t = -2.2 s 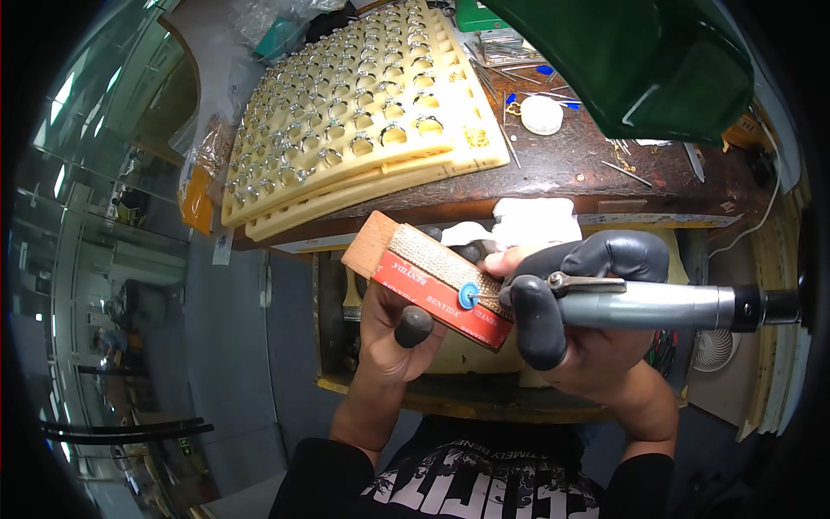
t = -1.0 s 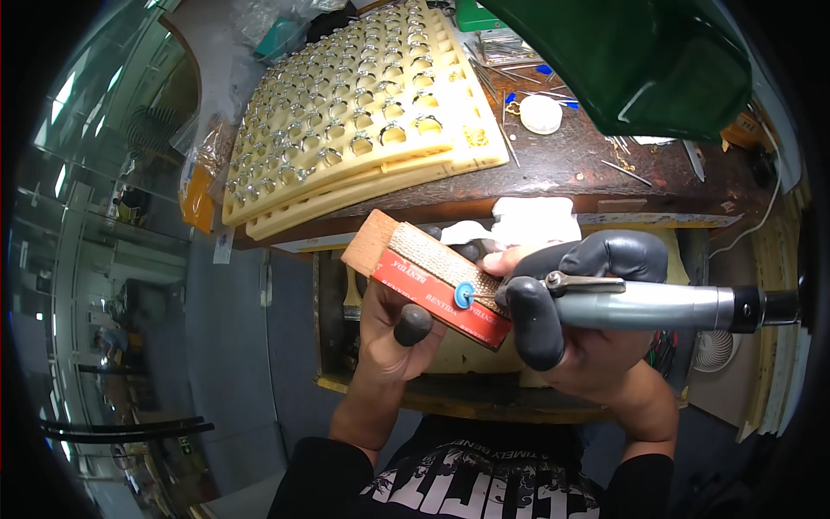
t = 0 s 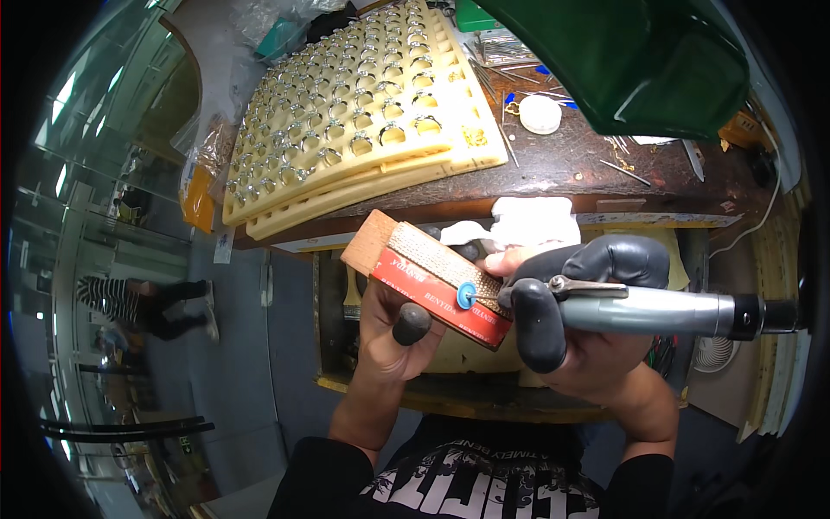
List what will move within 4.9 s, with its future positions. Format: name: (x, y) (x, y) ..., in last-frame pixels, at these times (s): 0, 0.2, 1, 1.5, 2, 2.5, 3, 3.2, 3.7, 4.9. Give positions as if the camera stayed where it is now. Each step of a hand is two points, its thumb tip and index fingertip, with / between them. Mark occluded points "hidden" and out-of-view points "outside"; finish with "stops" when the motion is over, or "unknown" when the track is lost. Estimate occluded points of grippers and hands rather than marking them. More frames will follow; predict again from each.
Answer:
rectangular abrasive stone in red sleeve: (428, 279) (427, 279) (428, 278) (426, 267) (432, 250) (435, 249) (435, 248) (433, 249) (432, 250) (427, 273)
silver rotary handpiece with blue wheel: (635, 310) (636, 311) (634, 311) (657, 283) (646, 280) stops
left hand: (405, 319)/(420, 233) (401, 317)/(415, 237) (412, 314)/(421, 240) (402, 301)/(436, 222) (427, 303)/(450, 218) (440, 300)/(443, 211) (445, 304)/(441, 208) (445, 304)/(439, 206) (445, 304)/(441, 209) (421, 318)/(439, 229)
right hand: (501, 309)/(498, 289) (493, 317)/(492, 301) (497, 313)/(493, 299) (546, 279)/(549, 265) (540, 267)/(532, 276) (540, 267)/(532, 276) (538, 269)/(526, 277) (537, 267)/(526, 274) (537, 267)/(531, 275) (514, 288)/(536, 290)

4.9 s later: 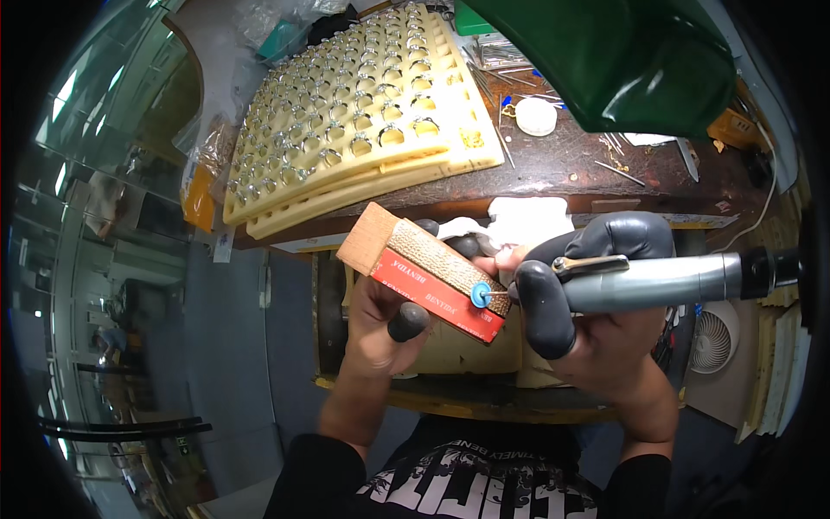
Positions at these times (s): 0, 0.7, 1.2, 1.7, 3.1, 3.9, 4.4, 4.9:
silver rotary handpiece with blue wheel: (638, 283) (626, 303) stops
left hand: (418, 315)/(436, 228) (409, 323)/(424, 241) (406, 320)/(425, 244) (405, 320)/(426, 245) (412, 322)/(436, 235) stops
right hand: (509, 285)/(531, 288) (505, 298)/(495, 279) (497, 297)/(485, 289) (504, 293)/(485, 274) (498, 288)/(498, 292) (499, 292)/(491, 288) (511, 292)/(496, 271) (504, 302)/(488, 268)

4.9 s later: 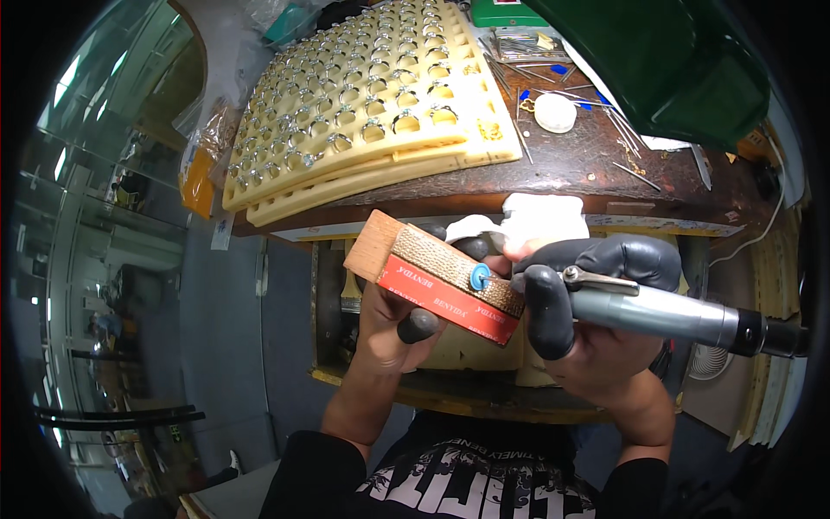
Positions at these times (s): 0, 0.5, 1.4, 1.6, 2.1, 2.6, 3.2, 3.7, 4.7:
left hand: (426, 320)/(444, 224) (428, 323)/(441, 225) (426, 324)/(441, 225) (429, 321)/(443, 229) (423, 323)/(435, 227) (420, 320)/(436, 232) (425, 318)/(442, 229) (420, 319)/(439, 229) (427, 319)/(425, 236)
right hand: (516, 303)/(504, 267) (528, 298)/(507, 265) (532, 296)/(518, 258) (533, 293)/(516, 257) (536, 294)/(521, 258) (533, 297)/(520, 257) (535, 305)/(520, 257) (531, 301)/(515, 260) (533, 279)/(527, 280)

